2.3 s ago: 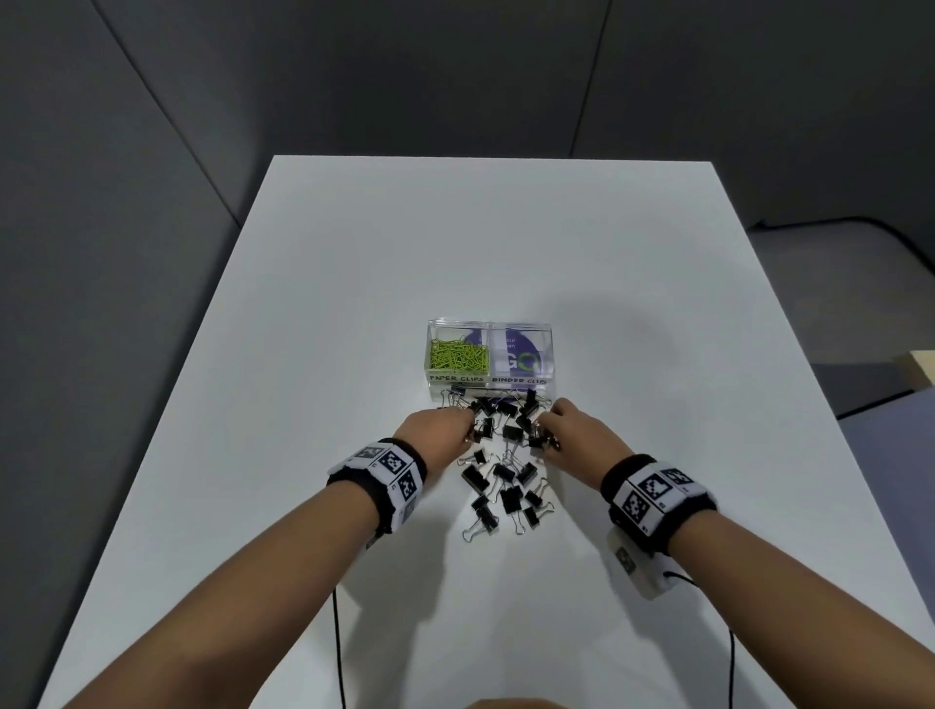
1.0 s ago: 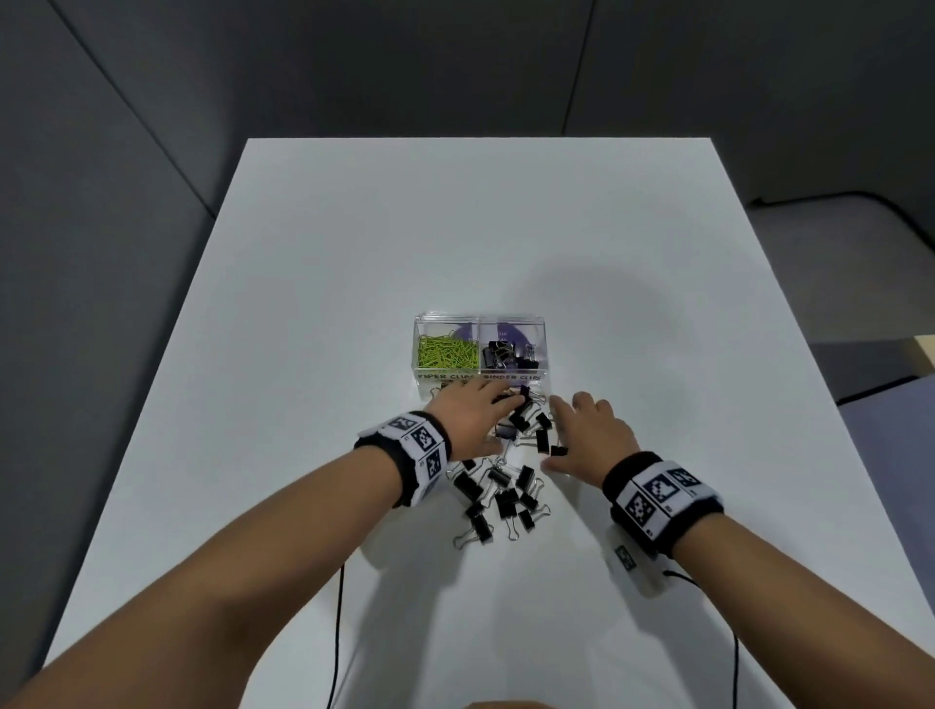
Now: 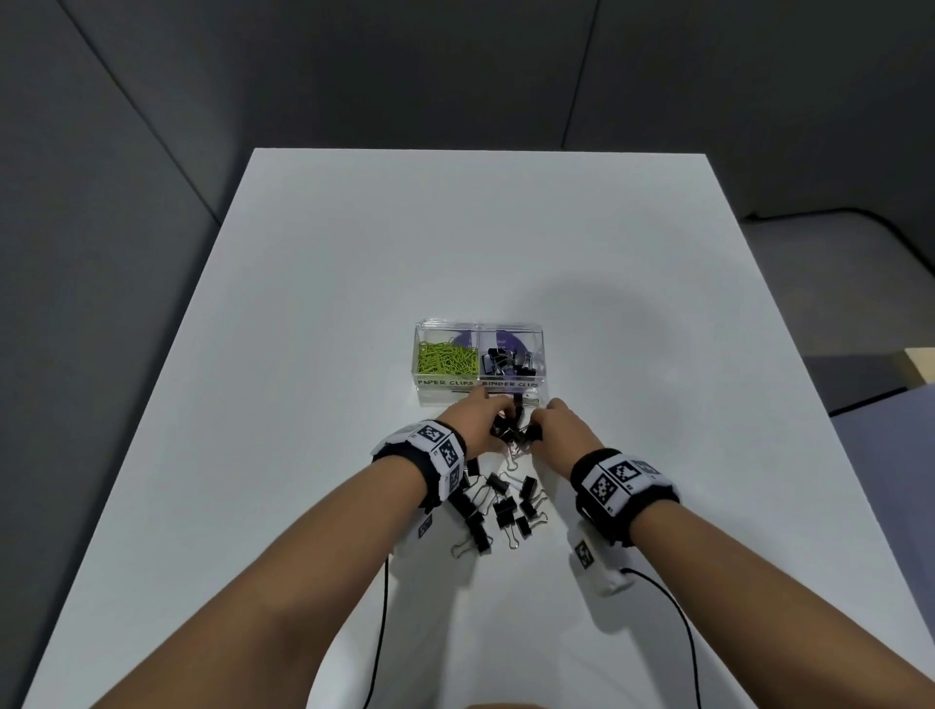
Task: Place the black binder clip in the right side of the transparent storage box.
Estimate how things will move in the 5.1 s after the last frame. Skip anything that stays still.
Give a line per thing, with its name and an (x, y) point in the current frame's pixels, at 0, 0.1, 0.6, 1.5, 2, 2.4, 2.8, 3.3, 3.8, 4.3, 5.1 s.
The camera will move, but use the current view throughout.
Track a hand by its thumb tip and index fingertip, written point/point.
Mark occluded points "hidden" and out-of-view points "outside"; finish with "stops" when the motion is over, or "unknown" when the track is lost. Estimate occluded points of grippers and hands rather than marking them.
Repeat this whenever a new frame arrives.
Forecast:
left hand: (504, 447)/(510, 412) (505, 441)/(510, 410) (503, 451)/(503, 424) (468, 435)/(455, 409) (467, 418)/(464, 415) (503, 341)/(506, 344) (524, 358)/(538, 344) (492, 427)/(535, 402) (497, 427)/(521, 403) (511, 441)/(518, 405) (421, 481)/(417, 427)
right hand: (532, 438)/(533, 431) (541, 435)/(535, 432) (555, 438)/(541, 424) (513, 444)/(513, 427) (522, 373)/(522, 370) (514, 335)/(512, 326) (557, 431)/(549, 417) (582, 515)/(564, 494) (546, 462)/(534, 449) (543, 452)/(544, 448) (542, 450)/(565, 432)

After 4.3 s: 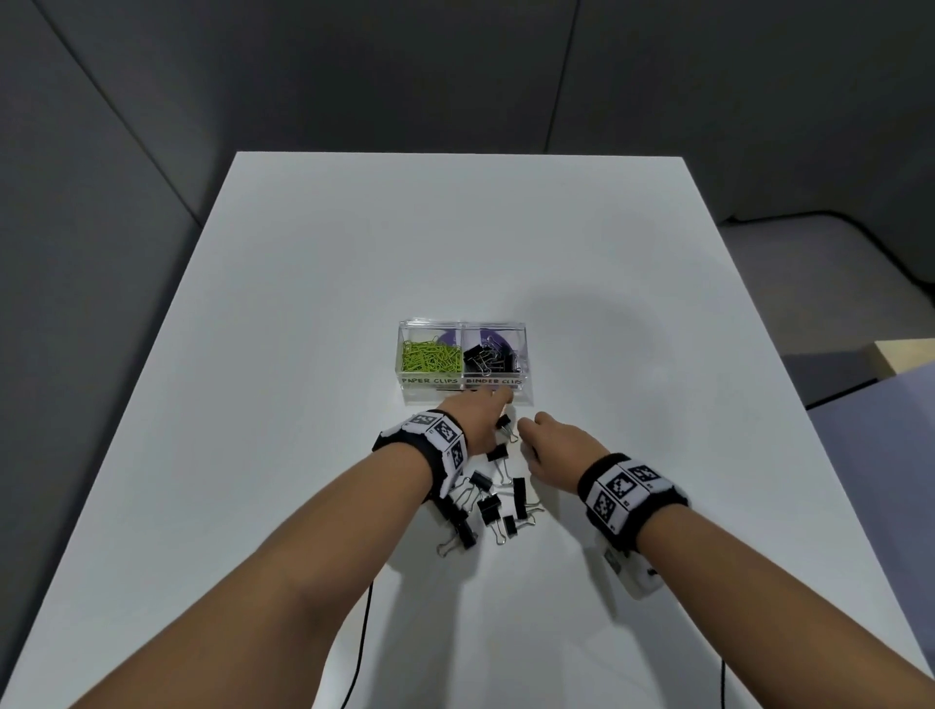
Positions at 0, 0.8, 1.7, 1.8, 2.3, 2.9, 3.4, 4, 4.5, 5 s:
black binder clip: hidden (497, 452) (511, 449) (513, 449) (510, 450) (509, 449) (523, 370) hidden hidden hidden
black binder clip: hidden hidden hidden hidden (406, 470) (411, 447) (458, 349) hidden hidden hidden
left hand: (496, 436)/(503, 401) (407, 477)/(402, 425) (439, 470)/(435, 451) (437, 468)/(434, 457) (417, 429)/(410, 422) (423, 457)/(405, 446) (468, 365)/(462, 355) (498, 357)/(507, 334) (459, 450)/(461, 409) (449, 423)/(455, 403)
right hand: (527, 447)/(529, 442) (527, 445)/(549, 426) (497, 454)/(513, 434) (498, 452)/(515, 437) (527, 418)/(522, 417) (497, 445)/(523, 445) (506, 380)/(520, 388) (522, 341)/(519, 347) (485, 452)/(483, 411) (498, 419)/(486, 400)

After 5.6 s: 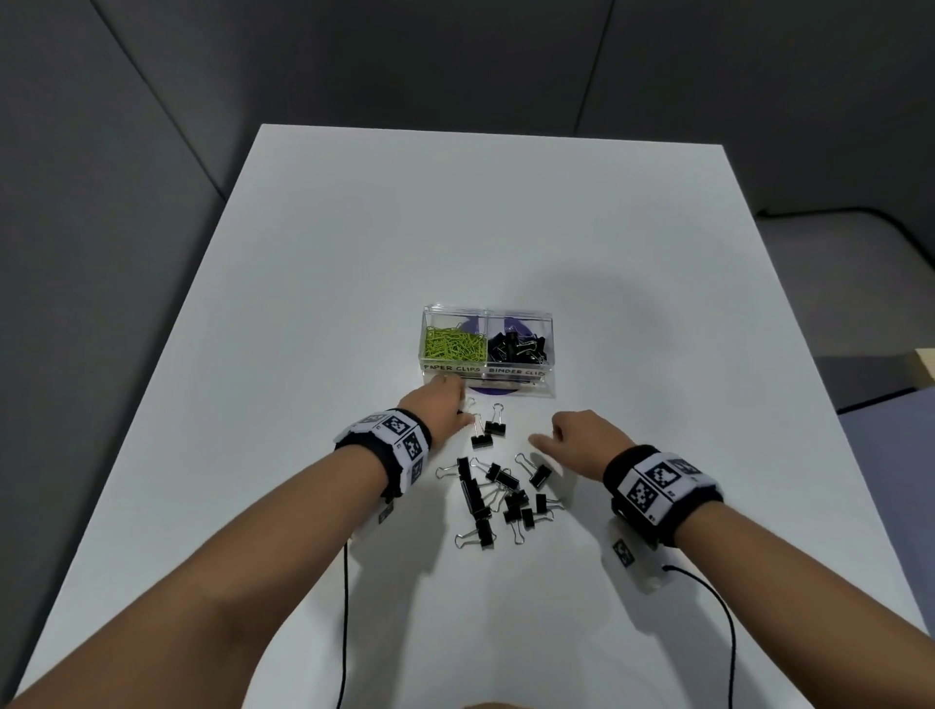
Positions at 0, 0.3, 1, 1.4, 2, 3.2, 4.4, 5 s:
black binder clip: (541, 475) (532, 475) (537, 471) (559, 472) hidden hidden hidden hidden
left hand: (474, 412)/(458, 398) (461, 409)/(461, 401) (464, 483)/(461, 457) (452, 447)/(447, 442) (485, 496)/(470, 465) (471, 320)/(468, 320) (494, 425)/(474, 393) (472, 392)/(472, 391)
right hand: (538, 431)/(561, 445) (525, 475)/(549, 466) (529, 480)/(536, 468) (556, 474)/(557, 482) (534, 506)/(548, 501) (517, 321)/(517, 311) (569, 447)/(553, 436) (510, 480)/(533, 456)

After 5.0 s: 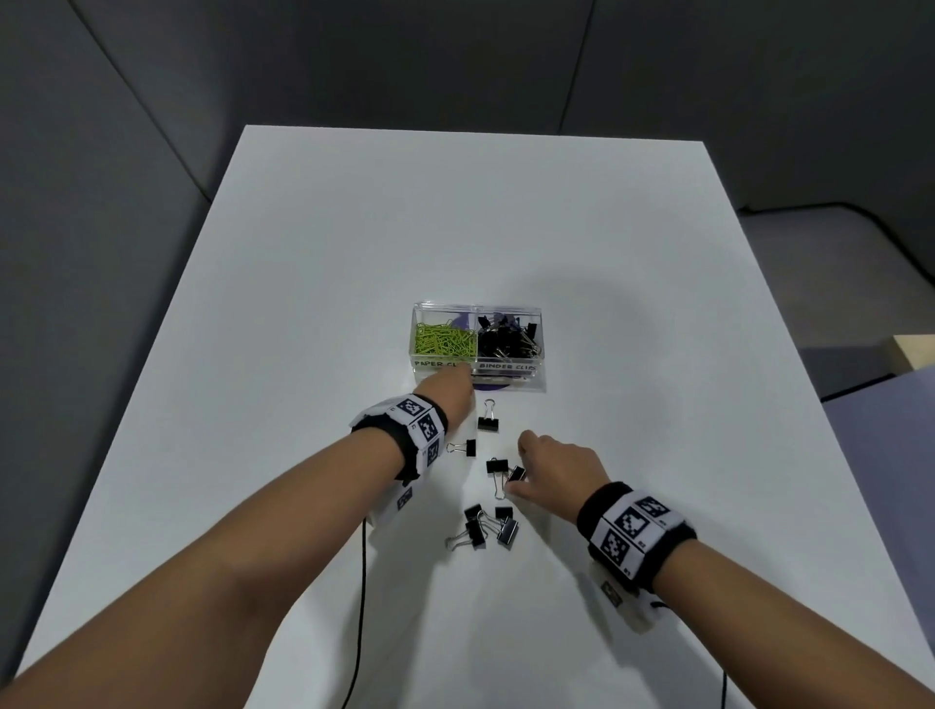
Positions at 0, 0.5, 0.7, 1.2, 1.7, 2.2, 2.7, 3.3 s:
black binder clip: (517, 475) (531, 467) (537, 452) hidden hidden hidden hidden hidden
black binder clip: (507, 534) (507, 534) (507, 534) (507, 534) (507, 534) (503, 514) hidden hidden
left hand: (464, 389)/(464, 389) (490, 404)/(481, 403) (462, 411)/(482, 379) (472, 454)/(464, 431) (451, 458)/(465, 450) (482, 523)/(479, 490) (471, 475)/(464, 466) (446, 363)/(453, 350)
right hand: (504, 476)/(526, 451) (533, 468)/(540, 465) (534, 451)/(530, 442) (490, 460)/(508, 448) (526, 475)/(520, 482) (504, 513)/(504, 492) (517, 472)/(515, 457) (509, 338)/(490, 318)

